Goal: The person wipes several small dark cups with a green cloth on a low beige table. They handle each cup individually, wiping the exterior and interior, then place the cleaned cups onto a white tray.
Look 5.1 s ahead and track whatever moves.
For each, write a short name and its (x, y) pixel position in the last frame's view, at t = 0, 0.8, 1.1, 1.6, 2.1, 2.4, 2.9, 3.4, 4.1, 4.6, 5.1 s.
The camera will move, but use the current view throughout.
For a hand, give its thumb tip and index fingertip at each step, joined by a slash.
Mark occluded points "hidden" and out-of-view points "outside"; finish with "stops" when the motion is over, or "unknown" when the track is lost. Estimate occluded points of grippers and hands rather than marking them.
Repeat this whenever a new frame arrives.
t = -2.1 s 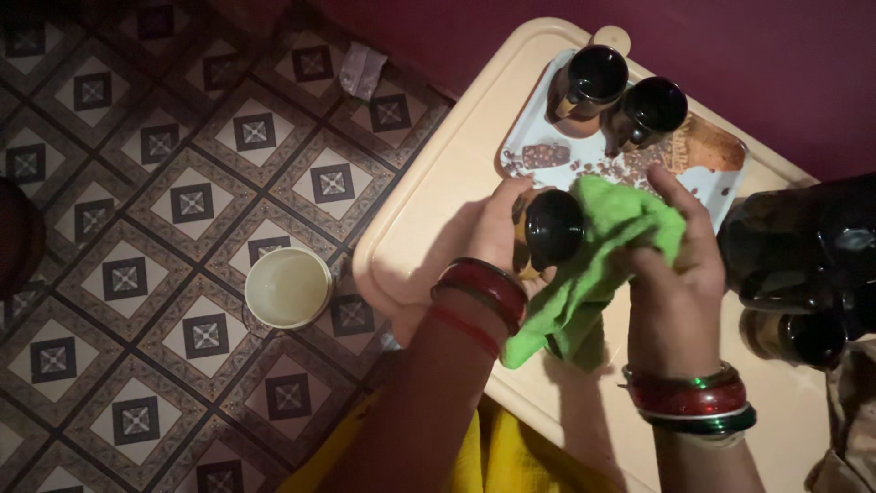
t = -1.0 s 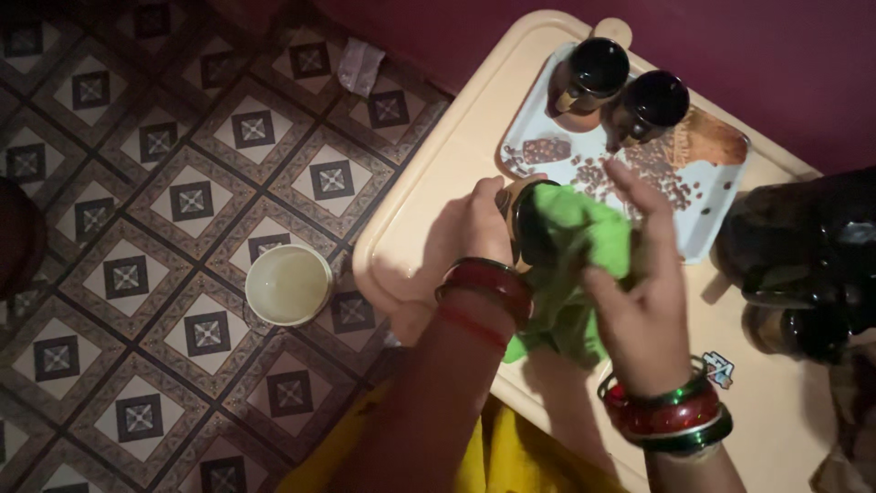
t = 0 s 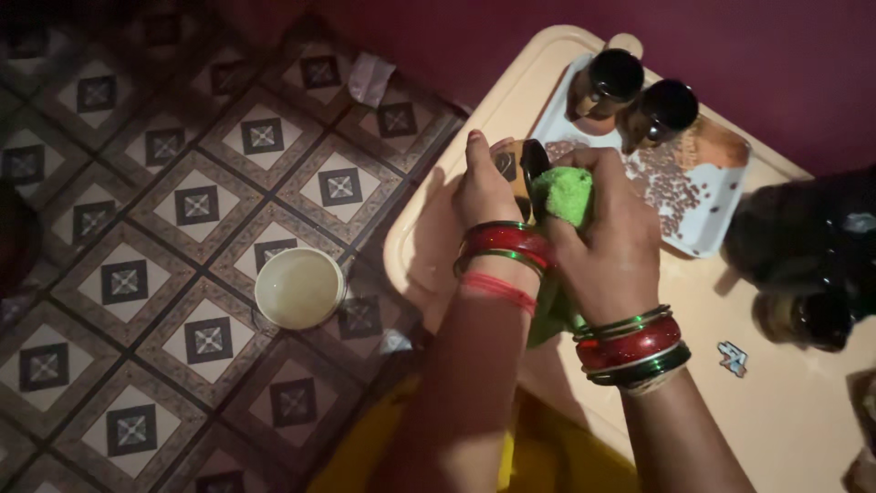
small black and tan cup: (520, 173) (533, 175) (535, 176) (543, 168) (554, 174) (548, 177) (578, 190) (567, 174) (588, 185) (591, 180) (582, 185)
green cloth: (564, 212) (574, 251) (587, 262) (589, 259) (585, 271) (598, 267) (654, 223) (612, 229) (644, 252) (633, 234) (629, 235)
left hand: (470, 134)/(514, 141) (497, 134)/(528, 136) (498, 138)/(532, 138) (510, 122)/(544, 127) (524, 133)/(552, 138) (511, 132)/(536, 145) (550, 142)/(571, 160) (553, 131)/(563, 145) (591, 137)/(580, 147) (587, 145)/(587, 154) (575, 133)/(582, 147)
right hand: (558, 211)/(575, 165) (576, 260)/(579, 145) (591, 255)/(620, 127) (610, 258)/(633, 114) (598, 260)/(615, 150) (640, 238)/(645, 162) (664, 222)/(710, 185) (571, 259)/(661, 148) (622, 267)/(661, 153) (614, 249)/(644, 167) (632, 239)/(645, 164)

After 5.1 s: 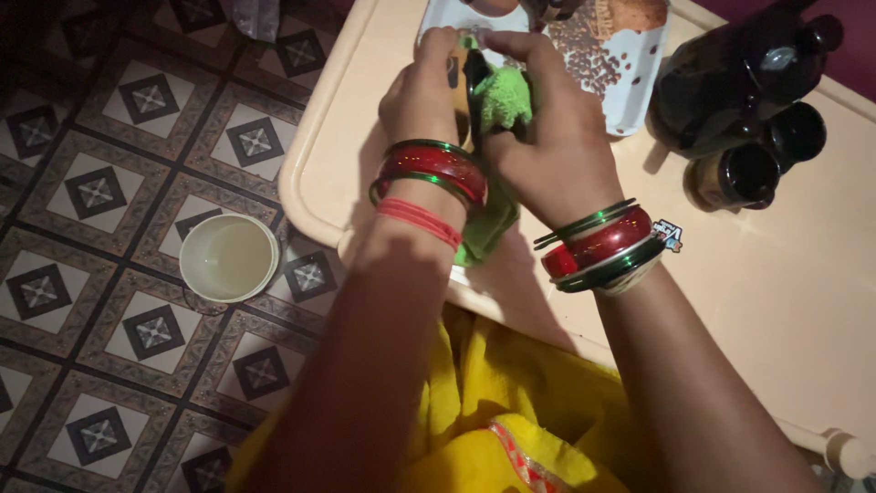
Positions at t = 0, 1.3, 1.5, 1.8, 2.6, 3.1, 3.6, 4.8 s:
small black and tan cup: (464, 85) (473, 100) (469, 95) (476, 95) (478, 123) (498, 112) (517, 109) (516, 96)
green cloth: (501, 123) (501, 150) (510, 129) (507, 123) (539, 129) (504, 171) (522, 161) (542, 116)
left hand: (436, 24)/(457, 43) (450, 42)/(463, 61) (447, 45)/(465, 60) (458, 39)/(473, 55) (432, 63)/(474, 84) (477, 55)/(470, 73) (506, 50)/(492, 79) (483, 55)/(500, 77)
right hand: (506, 127)/(498, 38) (513, 115)/(487, 54) (547, 101)/(508, 51) (520, 116)/(522, 40) (607, 70)/(582, 36) (494, 132)/(489, 117) (518, 125)/(521, 101) (548, 115)/(554, 54)

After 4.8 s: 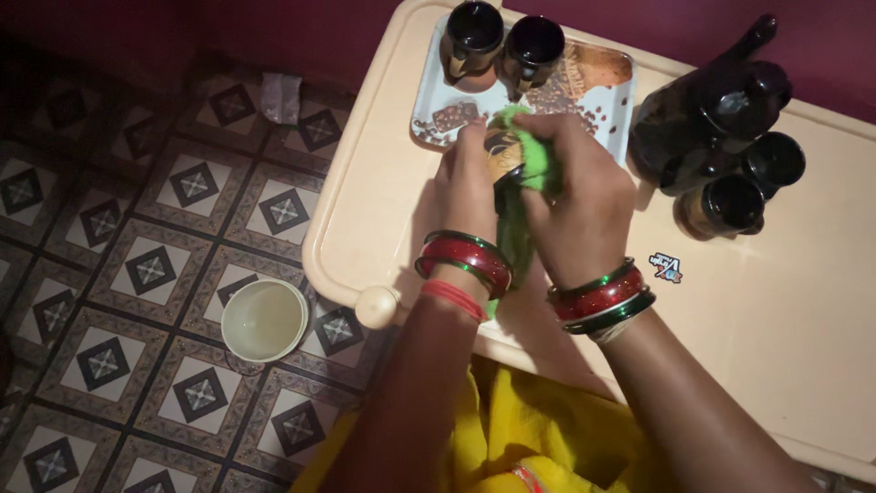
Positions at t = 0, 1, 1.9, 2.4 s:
small black and tan cup: (504, 155) (455, 142) (593, 94) (583, 87)
green cloth: (521, 185) (510, 254) stops
left hand: (468, 124)/(488, 137) (403, 142)/(453, 133) (423, 129)/(470, 134) (432, 134)/(476, 139)
right hand: (533, 174)/(530, 124) (527, 193)/(526, 116) (575, 112)/(585, 105) (554, 125)/(599, 63)

